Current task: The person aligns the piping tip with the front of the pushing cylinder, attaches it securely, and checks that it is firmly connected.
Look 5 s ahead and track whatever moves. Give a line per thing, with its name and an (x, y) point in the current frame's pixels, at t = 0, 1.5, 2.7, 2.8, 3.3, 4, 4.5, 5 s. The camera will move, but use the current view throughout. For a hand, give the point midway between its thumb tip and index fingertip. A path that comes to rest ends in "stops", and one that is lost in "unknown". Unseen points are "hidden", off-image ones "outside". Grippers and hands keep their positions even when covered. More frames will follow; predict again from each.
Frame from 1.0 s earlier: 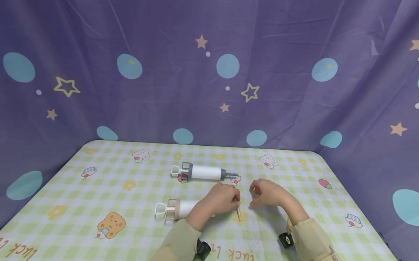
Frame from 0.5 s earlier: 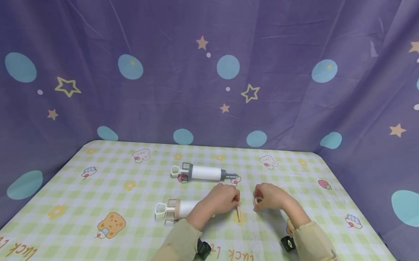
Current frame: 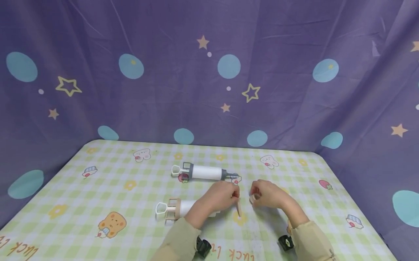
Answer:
long thin beige piping tip: (239, 207) (221, 178) (216, 165) (217, 165) (220, 166) (223, 169) stops
beige screw-on collar ring: (253, 199) (238, 179) (225, 169) stops
left hand: (233, 198) (214, 173) (205, 161) (206, 161) (209, 162) (212, 165) (214, 166) (217, 168)
right hand: (248, 199) (227, 179) (220, 169) stops

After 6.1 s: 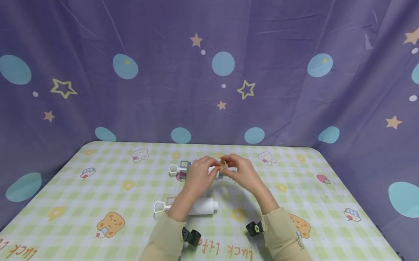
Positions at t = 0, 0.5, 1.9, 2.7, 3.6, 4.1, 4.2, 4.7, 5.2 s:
white piping cylinder with beige handle: (191, 207) (191, 207) (192, 207) (190, 207) (190, 200) (191, 189) (191, 188) (192, 181) (191, 175)
long thin beige piping tip: (224, 167) (225, 173) hidden hidden hidden (230, 188) (230, 187) (232, 182) (232, 178)
beige screw-on collar ring: (223, 165) (221, 171) (225, 198) (223, 201) (222, 198) (223, 187) (223, 185) (223, 180) (222, 177)
left hand: (215, 167) (210, 172) (202, 202) (202, 206) (203, 198) (205, 188) (206, 187) (208, 181) (207, 177)
right hand: (216, 165) (214, 170) (219, 197) (217, 201) (216, 199) (215, 186) (215, 185) (216, 180) (215, 176)

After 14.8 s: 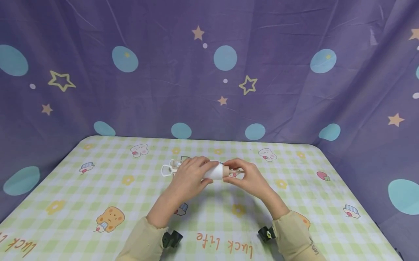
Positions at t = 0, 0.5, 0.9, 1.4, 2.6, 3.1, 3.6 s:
white piping cylinder with beige handle: (195, 171) (195, 171) (195, 171) (193, 174) (196, 181) (196, 183) (195, 185)
long thin beige piping tip: (236, 171) (236, 173) (236, 173) (234, 175) (233, 182) (233, 185) hidden
beige screw-on collar ring: (226, 171) (226, 172) (226, 172) (223, 174) (225, 181) (224, 185) (223, 186)
left hand: (211, 173) (211, 172) (211, 173) (208, 175) (210, 180) (210, 182) (208, 184)
right hand: (218, 173) (219, 174) (219, 174) (216, 176) (218, 181) (218, 184) (216, 185)

